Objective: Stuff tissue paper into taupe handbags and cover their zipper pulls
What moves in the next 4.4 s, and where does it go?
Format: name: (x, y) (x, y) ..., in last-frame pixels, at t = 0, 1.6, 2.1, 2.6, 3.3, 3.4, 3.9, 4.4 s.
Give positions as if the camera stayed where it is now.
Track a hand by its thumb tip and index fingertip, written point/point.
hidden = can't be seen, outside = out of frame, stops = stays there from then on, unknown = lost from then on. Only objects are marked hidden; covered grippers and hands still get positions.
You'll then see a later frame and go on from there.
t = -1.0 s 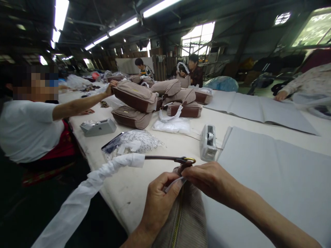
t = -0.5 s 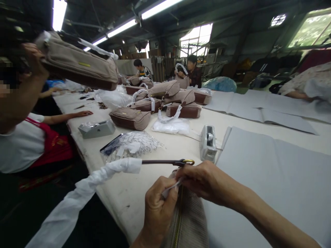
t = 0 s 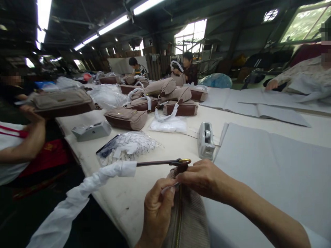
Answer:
taupe corduroy handbag: (185, 217) (187, 202) (186, 200) (185, 199) (172, 218) (170, 219) (171, 221) (177, 222)
white zipper pull sleeve: (169, 188) (171, 187) (171, 187) (171, 186) (175, 185) (173, 185) (176, 183) (178, 187)
right hand: (183, 180)/(179, 183) (211, 156)/(208, 150) (212, 141)/(212, 144) (210, 153)/(214, 157) (175, 186)/(188, 195) (174, 186)/(186, 193) (175, 188)/(185, 192) (180, 194)/(189, 183)

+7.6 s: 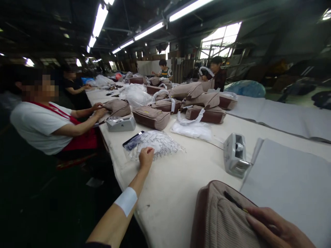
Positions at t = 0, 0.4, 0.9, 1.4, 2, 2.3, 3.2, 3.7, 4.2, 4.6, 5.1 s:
taupe corduroy handbag: hidden (227, 246) (232, 246) outside outside outside outside outside (231, 247) outside (232, 224)
white zipper pull sleeve: (152, 149) (208, 185) (211, 192) (221, 200) (227, 199) (225, 198) (220, 198) (225, 204) (219, 202) stops
left hand: (152, 148)/(151, 149) (202, 182)/(199, 181) (213, 190)/(209, 192) (220, 199)/(219, 201) (236, 201)/(232, 203) (233, 199)/(229, 200) (222, 200)/(226, 205) (222, 202)/(229, 209) (221, 203)/(225, 198) (222, 207)/(220, 213) (216, 202)/(217, 209)

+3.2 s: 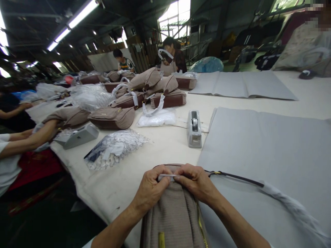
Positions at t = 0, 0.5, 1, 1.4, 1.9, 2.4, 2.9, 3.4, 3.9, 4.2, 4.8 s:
taupe corduroy handbag: (173, 215) (174, 215) (175, 214) (175, 216) (179, 193) (178, 191) (179, 192) (174, 203) (176, 208) (176, 211) (172, 220)
white zipper pull sleeve: (167, 176) (171, 180) (168, 180) (166, 182) (169, 181) (168, 180) (169, 180) (173, 179) (175, 178) (175, 182) (172, 184)
left hand: (168, 178)/(172, 181) (168, 179)/(174, 182) (167, 181)/(173, 174) (169, 183)/(170, 188) (167, 180)/(168, 186) (166, 180)/(168, 185) (166, 179)/(169, 184) (167, 180)/(171, 181) (172, 186)/(174, 187) (171, 185)/(174, 187) (167, 184)/(172, 187)
right hand: (176, 177)/(175, 180) (176, 180)/(172, 181) (176, 180)/(176, 182) (175, 182)/(174, 183) (201, 133)/(202, 135) (198, 129)/(200, 130) (197, 141)/(197, 144) (181, 167)/(187, 169) (177, 183)/(179, 184) (180, 188)/(180, 184) (174, 192)/(182, 180)

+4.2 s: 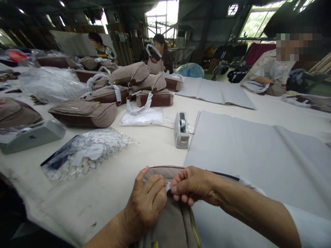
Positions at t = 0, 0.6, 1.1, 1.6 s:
taupe corduroy handbag: (171, 219) (167, 231) (160, 232) (156, 238)
white zipper pull sleeve: (169, 187) (165, 190) (157, 189) (156, 185)
left hand: (164, 191)/(167, 193) (160, 190)/(165, 193) (161, 188)/(158, 194) (159, 184)/(154, 188)
right hand: (174, 193)/(173, 189) (169, 198)/(174, 184) (161, 191)/(170, 188) (161, 189)/(157, 188)

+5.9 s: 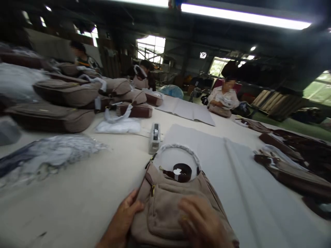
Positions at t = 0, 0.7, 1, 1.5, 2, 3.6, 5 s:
taupe corduroy handbag: (176, 210) (102, 241) (105, 240) (81, 239) (75, 222) (64, 219) (64, 219)
coiled dark brown strap: (181, 172) (146, 180) (143, 179) (99, 171) (86, 161) hidden hidden
white tissue paper sheet: (209, 165) (209, 165) (209, 165) (209, 165) (209, 165) (196, 186) hidden
left hand: (146, 204)/(146, 183) (64, 202)/(77, 187) (106, 208)/(111, 203) (60, 216)/(69, 217) (44, 183)/(45, 184) (204, 196)/(200, 200) unknown
right hand: (182, 222)/(173, 211) (147, 192)/(143, 188) (145, 189)/(142, 185) (123, 175)/(115, 174) (121, 205)/(122, 202) (248, 200)/(250, 207) (161, 213)/(160, 198)

